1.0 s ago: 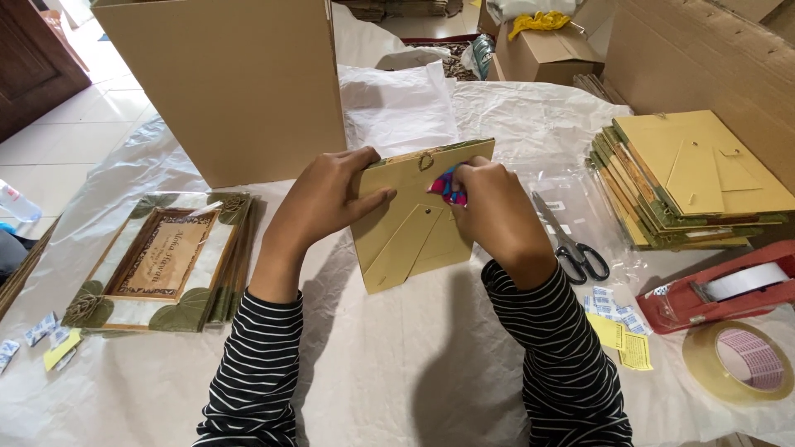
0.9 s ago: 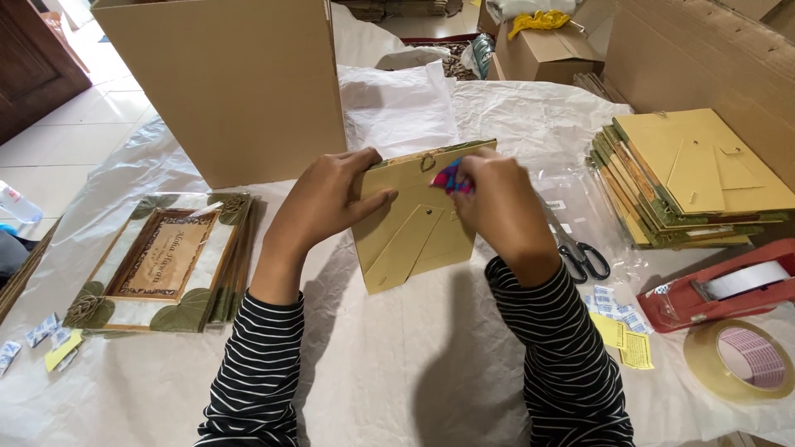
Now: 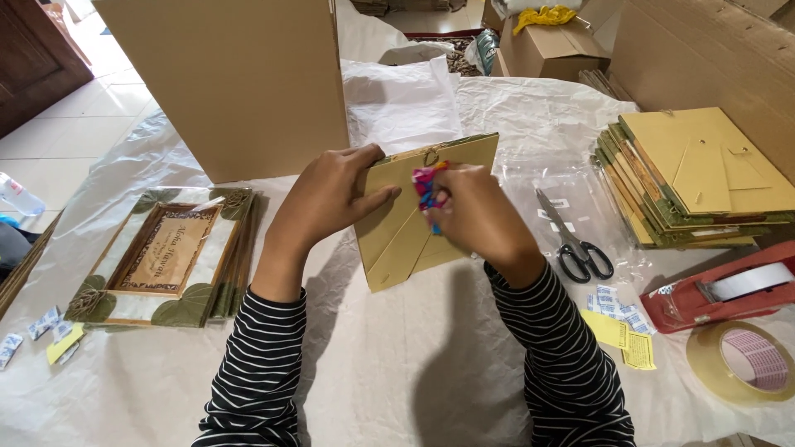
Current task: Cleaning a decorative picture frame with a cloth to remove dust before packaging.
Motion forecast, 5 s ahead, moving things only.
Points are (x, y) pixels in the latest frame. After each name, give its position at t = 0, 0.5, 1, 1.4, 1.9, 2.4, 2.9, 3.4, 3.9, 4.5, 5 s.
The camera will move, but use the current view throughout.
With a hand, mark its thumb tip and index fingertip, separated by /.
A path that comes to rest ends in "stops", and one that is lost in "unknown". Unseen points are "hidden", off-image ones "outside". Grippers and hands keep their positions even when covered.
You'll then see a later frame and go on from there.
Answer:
multicolored cleaning cloth: (430, 190) (467, 166) (456, 156) (492, 144) (466, 181) (455, 180) (463, 167) (465, 167) (456, 190) (472, 184) (453, 165)
right hand: (430, 220)/(432, 208) (475, 189)/(475, 178) (456, 184)/(455, 164) (502, 173)/(502, 157) (483, 178)/(486, 172) (455, 187)/(465, 175) (462, 172)/(461, 163) (472, 164)/(470, 158) (459, 187)/(455, 184) (473, 179)/(473, 171) (452, 163)/(454, 153)

